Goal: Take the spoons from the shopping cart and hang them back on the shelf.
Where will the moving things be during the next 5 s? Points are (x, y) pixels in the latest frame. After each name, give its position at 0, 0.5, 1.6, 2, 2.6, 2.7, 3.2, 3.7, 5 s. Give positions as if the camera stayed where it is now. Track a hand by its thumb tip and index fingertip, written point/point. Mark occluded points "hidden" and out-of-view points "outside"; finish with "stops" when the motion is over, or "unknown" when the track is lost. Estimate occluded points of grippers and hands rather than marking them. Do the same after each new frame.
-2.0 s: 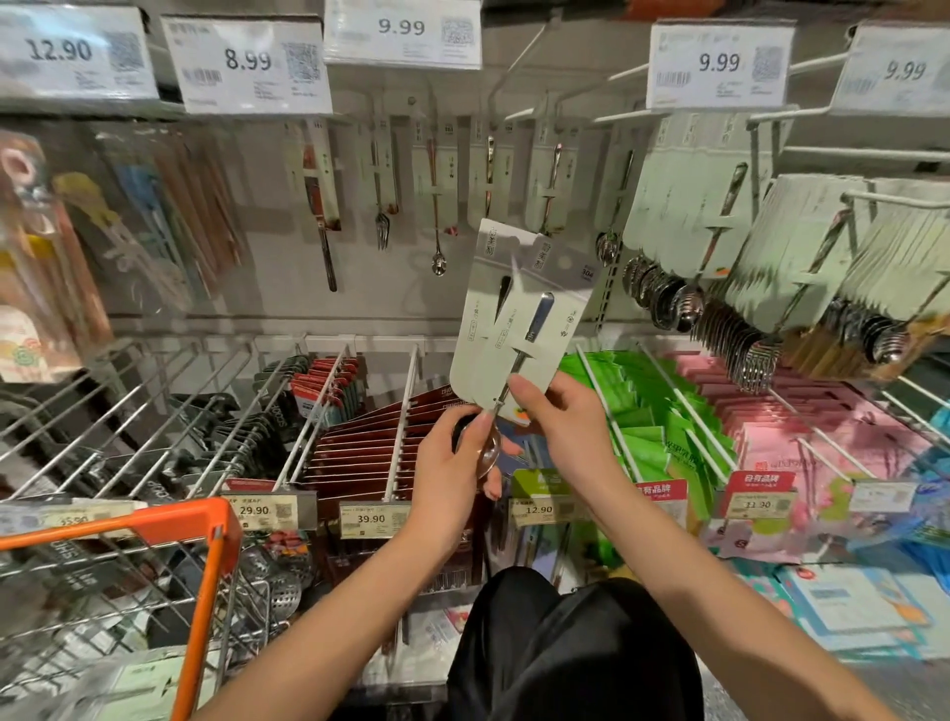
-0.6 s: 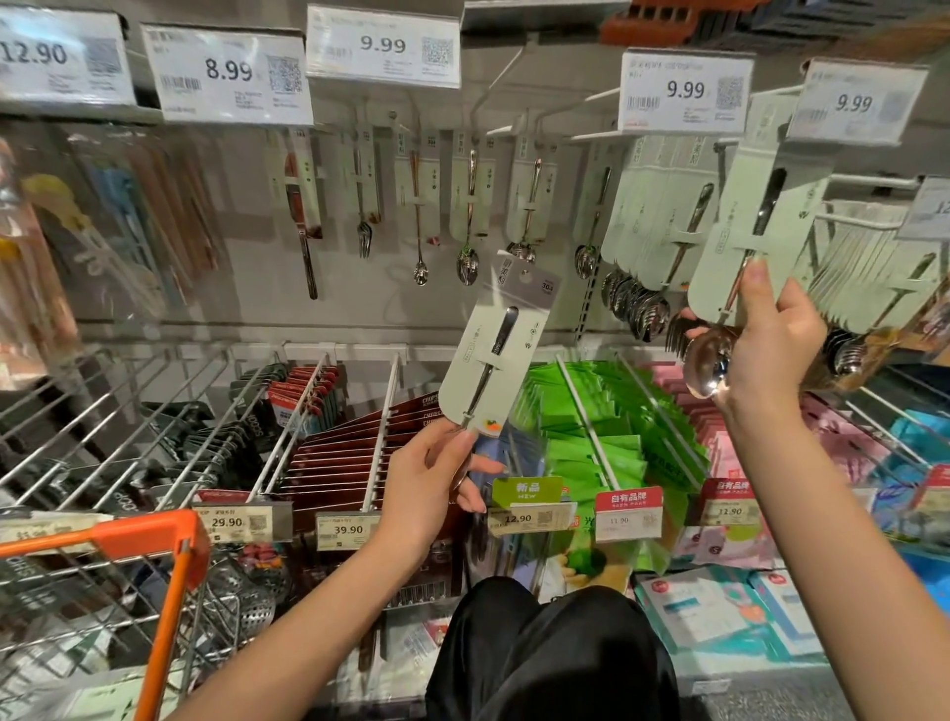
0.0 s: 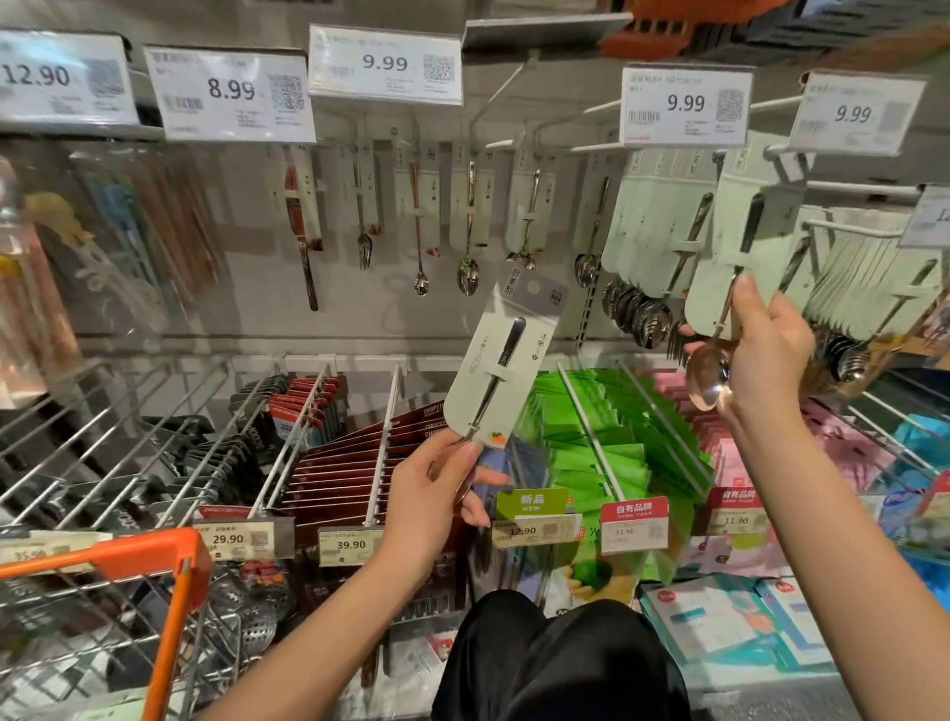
spoon on pale green card: (741, 257) (693, 247) hidden hidden hidden hidden hidden hidden hidden
spoon on pale green card: (497, 372) (499, 371) (665, 290) (736, 262) (737, 257) (718, 252) (689, 249) stops
left hand: (471, 444)/(489, 428) (471, 444)/(485, 440) (482, 467)/(492, 450) (478, 469)/(488, 444) (475, 464)/(485, 442) (474, 467)/(485, 444) (473, 513)/(482, 504) (227, 555)/(239, 540) outside
right hand: (739, 278)/(721, 285) (649, 375)/(676, 367) (638, 306)/(641, 295) (733, 275)/(723, 270) (739, 273)/(729, 301) (724, 259)/(710, 288) (599, 397)/(596, 390) (250, 460)/(249, 468) outside

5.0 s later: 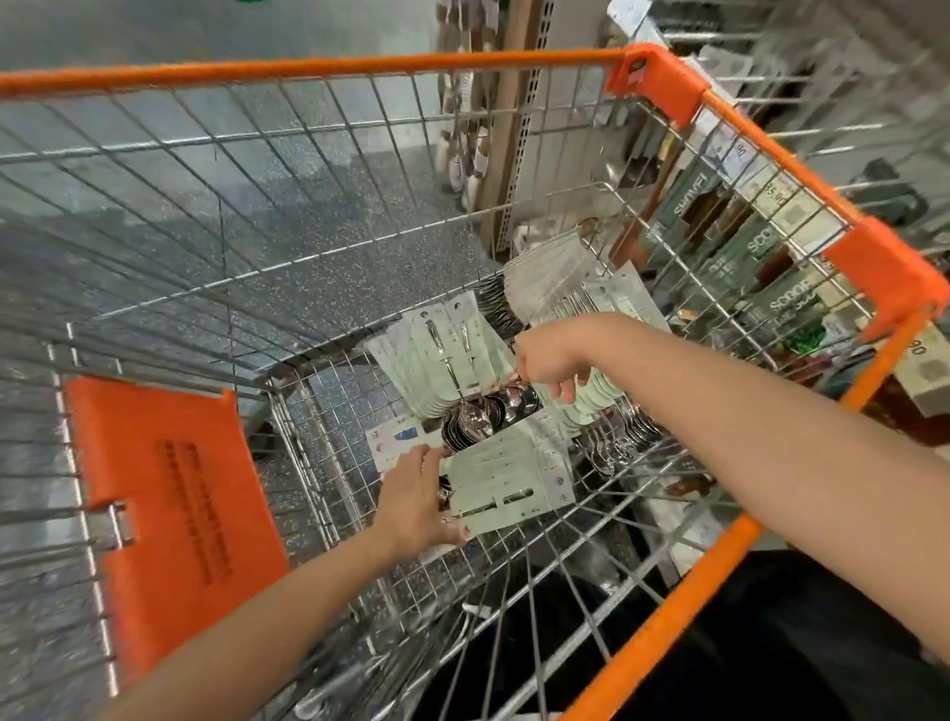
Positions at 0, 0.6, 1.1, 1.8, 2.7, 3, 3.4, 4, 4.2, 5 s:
spoon on pale green card: hidden hidden hidden (504, 490) outside outside hidden hidden hidden hidden
left hand: (474, 534)/(443, 442) (453, 528)/(436, 492) (450, 527)/(457, 507) (478, 535)/(462, 500) outside outside outside outside outside outside
right hand: (531, 364)/(524, 366) (514, 373)/(518, 375) (510, 374)/(515, 381) (521, 336)/(523, 339) outside outside outside unknown

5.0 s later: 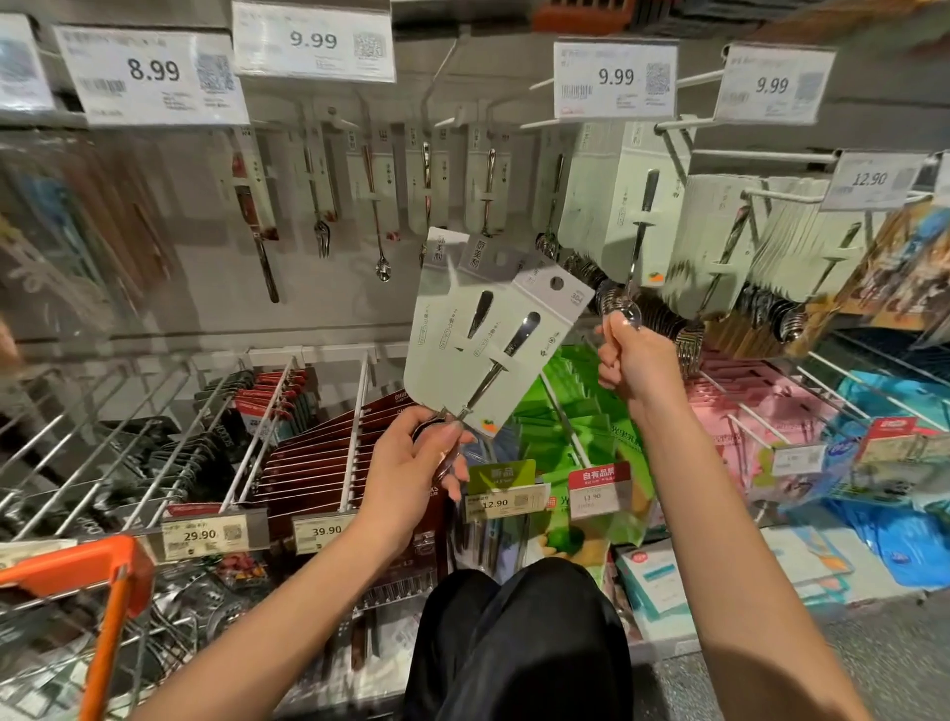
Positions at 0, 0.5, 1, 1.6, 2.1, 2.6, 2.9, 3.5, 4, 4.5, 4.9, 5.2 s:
spoon on pale green card: (502, 357) (476, 355) (514, 345) (671, 290) (697, 226) (636, 222) (631, 223) (631, 223) (631, 223) hidden hidden hidden
spoon on pale green card: hidden hidden (463, 366) (488, 377) (485, 375) (476, 366) (477, 371) (536, 360) (685, 253) (665, 218) (636, 226) (636, 226)
spoon on pale green card: (453, 339) (425, 337) (426, 360) (446, 357) (444, 353) (435, 347) (437, 351) (446, 360) (463, 366) (462, 364) (464, 364) (472, 370)
left hand: (453, 426)/(456, 423) (419, 407)/(440, 422) (429, 421)/(452, 443) (440, 435)/(459, 443) (437, 433)/(454, 446) (424, 423)/(448, 436) (423, 425)/(449, 440) (438, 435)/(458, 438) (456, 446)/(465, 455) (454, 444)/(465, 456) (455, 444)/(468, 455) (462, 445)/(472, 458)
right hand: (608, 316)/(601, 333) (501, 394)/(486, 426) (526, 389)/(517, 411) (662, 326)/(663, 337) (688, 264)/(692, 286) (609, 280)/(598, 307) (508, 413)/(495, 427) (506, 405)/(517, 386) (678, 294)/(680, 284) (665, 253)/(670, 264) (582, 348)/(578, 357) (523, 369)/(477, 398)

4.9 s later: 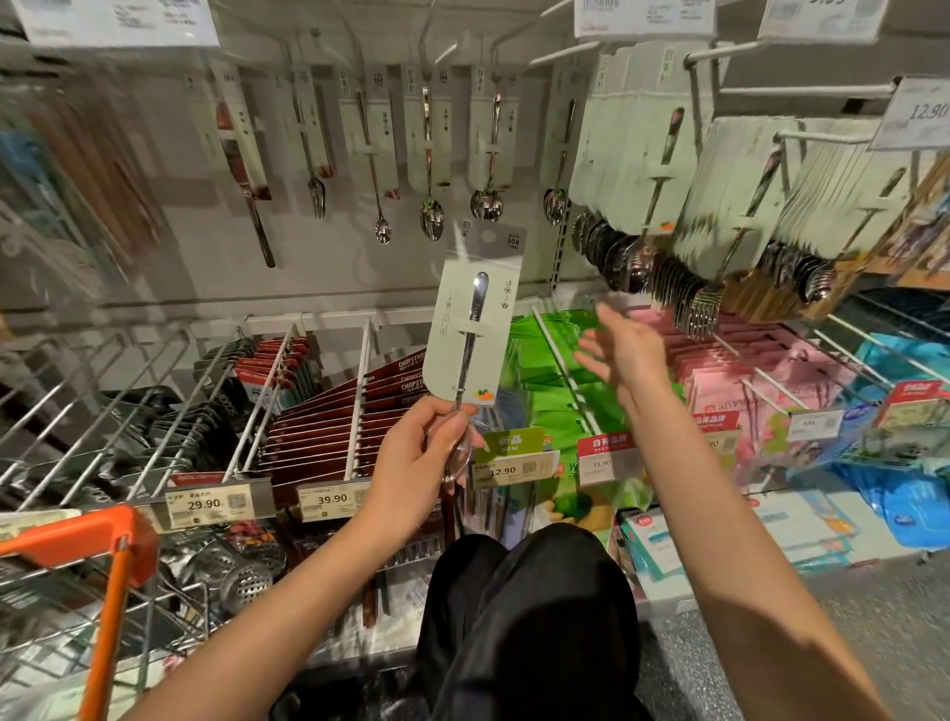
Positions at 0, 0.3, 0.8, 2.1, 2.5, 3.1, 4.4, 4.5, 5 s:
spoon on pale green card: (471, 327) (479, 333) (528, 306) (661, 174) (663, 171) hidden hidden hidden hidden
left hand: (461, 412)/(476, 423) (470, 413)/(480, 426) (460, 415)/(485, 414) (431, 405)/(454, 400) (455, 470)/(461, 483) outside/(37, 550) outside outside outside
right hand: (594, 310)/(590, 320) (533, 332)/(484, 364) (502, 337)/(490, 336) (642, 228)/(633, 262) (531, 350)/(519, 348) (103, 465)/(86, 496) outside outside outside

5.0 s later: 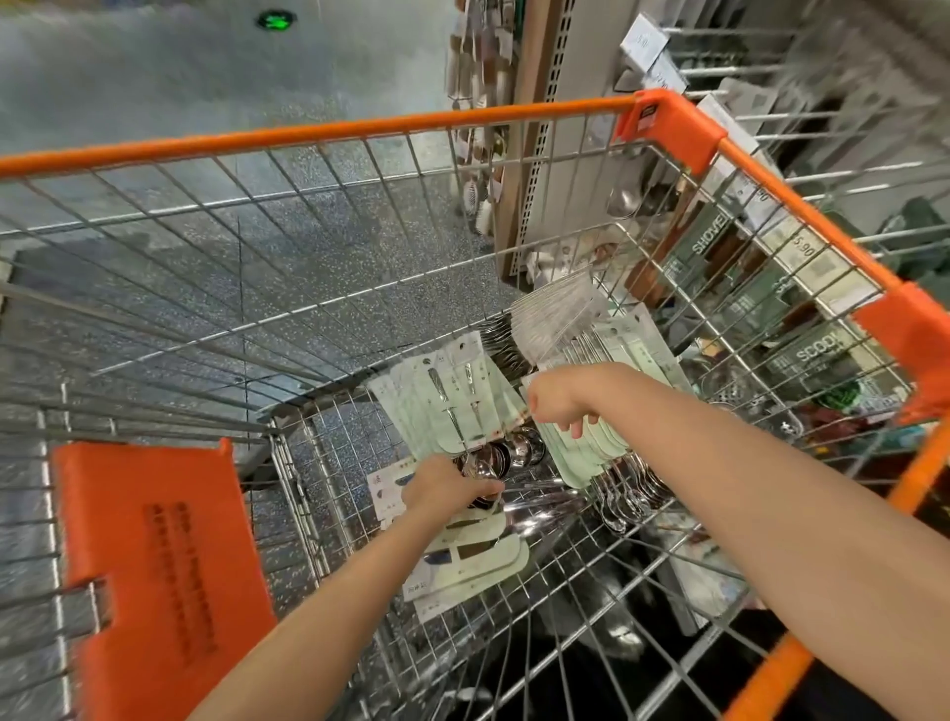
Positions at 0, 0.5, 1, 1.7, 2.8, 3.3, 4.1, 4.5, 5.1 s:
spoon on pale green card: hidden hidden hidden hidden hidden hidden (394, 391) (472, 338) hidden
left hand: (499, 477)/(459, 488) (455, 472)/(447, 491) (450, 477)/(452, 485) (479, 500)/(485, 519) (447, 465)/(433, 494) (445, 472)/(450, 499) (431, 485)/(442, 494) (452, 470)/(462, 478) outside
right hand: (543, 405)/(538, 398) (535, 409)/(538, 398) (528, 410)/(539, 400) (529, 408)/(538, 395) (471, 421)/(495, 435) (413, 462)/(439, 474) (453, 424)/(463, 443) (528, 378)/(536, 395) outside

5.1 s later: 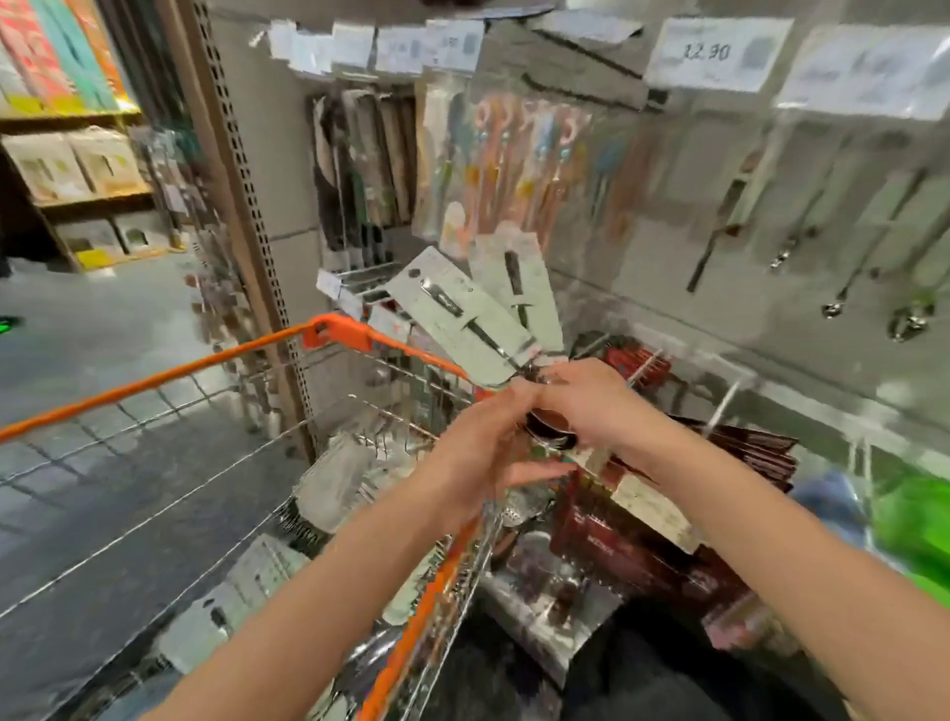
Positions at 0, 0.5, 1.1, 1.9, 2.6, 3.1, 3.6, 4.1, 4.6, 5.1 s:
spoon on pale green card: (466, 320) (825, 302) outside outside outside outside outside hidden hidden hidden
spoon on pale green card: hidden hidden (804, 350) (800, 332) (837, 350) (941, 343) outside outside stops
spoon on pale green card: hidden hidden hidden hidden (799, 329) (814, 335) (832, 335) (839, 340) (848, 360) (889, 364)
spoon on pale green card: hidden hidden (725, 342) (720, 324) (735, 321) (734, 310) (745, 308) (750, 315) (762, 326) (783, 335)
left hand: (538, 395)/(566, 396) (767, 430)/(802, 417) (738, 449)/(766, 425) (735, 436)/(758, 408) (747, 435)/(759, 407) (756, 430)/(761, 397) (764, 433)/(768, 399) (770, 444)/(776, 407) (776, 460)/(784, 423) (792, 469)/(799, 433)
right hand: (510, 384)/(543, 407) (777, 371)/(784, 423) outside/(944, 456) outside/(948, 422) (799, 411)/(768, 451) (860, 444)/(843, 438) outside outside (784, 434)/(784, 435) (834, 427)/(826, 451)

